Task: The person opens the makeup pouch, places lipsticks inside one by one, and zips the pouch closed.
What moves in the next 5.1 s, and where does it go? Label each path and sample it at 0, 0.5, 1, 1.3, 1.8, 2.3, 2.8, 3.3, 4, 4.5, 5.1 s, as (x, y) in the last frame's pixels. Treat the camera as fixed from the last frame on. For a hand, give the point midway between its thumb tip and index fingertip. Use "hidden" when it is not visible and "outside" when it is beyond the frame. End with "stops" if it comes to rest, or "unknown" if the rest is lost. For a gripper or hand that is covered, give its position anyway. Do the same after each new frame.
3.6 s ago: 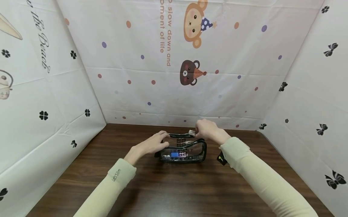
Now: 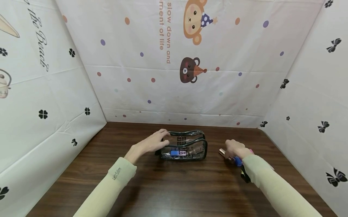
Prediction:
brown lip gloss with gold cap: (226, 154) (223, 149) (223, 142) (221, 140) (217, 136) (211, 133) (201, 130) (191, 132) (182, 140) (183, 155) (183, 155)
right hand: (231, 156) (228, 152) (227, 146) (225, 143) (222, 138) (215, 135) (205, 134) (194, 136) (184, 143) (199, 133) (234, 149)

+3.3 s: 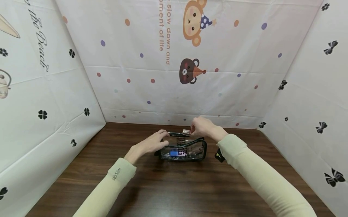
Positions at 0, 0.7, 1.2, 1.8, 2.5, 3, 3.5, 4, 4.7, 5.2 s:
brown lip gloss with gold cap: (191, 133) (181, 141) (183, 156) stops
pink and blue lipstick: (235, 160) (235, 160) (235, 160) (235, 160) (231, 159) (228, 156) (226, 150) (221, 145) (215, 137) (208, 133)
right hand: (193, 136) (183, 144) (198, 134) (233, 150) (234, 161) (232, 158) (229, 151) (224, 146) (218, 138) (212, 135)

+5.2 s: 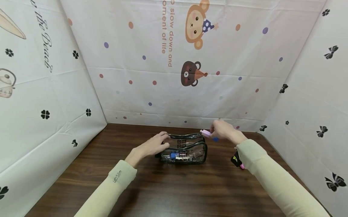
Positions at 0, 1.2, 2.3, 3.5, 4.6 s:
pink and blue lipstick: (209, 135) (190, 138) (186, 152) stops
magenta lipstick: (242, 166) hidden hidden (233, 161) (221, 144)
right hand: (213, 137) (194, 141) (215, 140) (236, 162) (224, 146)

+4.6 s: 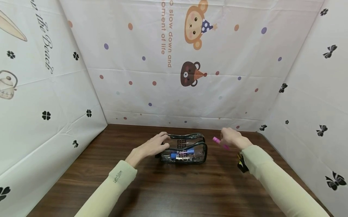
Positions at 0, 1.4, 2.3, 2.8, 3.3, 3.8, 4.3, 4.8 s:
magenta lipstick: (221, 143) (202, 135) (188, 141) (187, 155) stops
right hand: (224, 146) (205, 138) (190, 144) (204, 135) (235, 147) (247, 156) (245, 160) (241, 156)

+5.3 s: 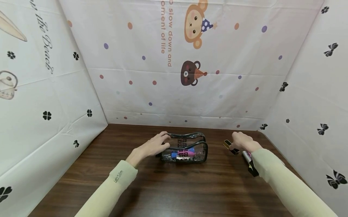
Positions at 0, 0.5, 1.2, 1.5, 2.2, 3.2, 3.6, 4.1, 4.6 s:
black and gold lipstick: (231, 147) (225, 142) (215, 136) (212, 134) (196, 133) (175, 142) (170, 156) stops
right hand: (235, 148) (229, 144) (220, 139) (216, 136) (200, 135) (178, 146) (179, 142) (215, 136) (245, 151)

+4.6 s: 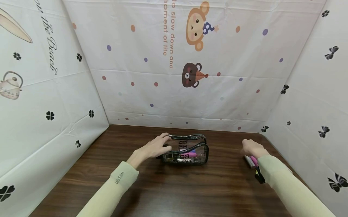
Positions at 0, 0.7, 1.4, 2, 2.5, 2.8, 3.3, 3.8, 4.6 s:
silver-capped lip gloss: (250, 162) (244, 160) (235, 155) (226, 143) (217, 136) (209, 133) (195, 135) (184, 140) (180, 150)
right hand: (246, 153) (249, 161) (240, 157) (230, 147) (221, 140) (213, 137) (198, 138) (187, 144) (180, 143)

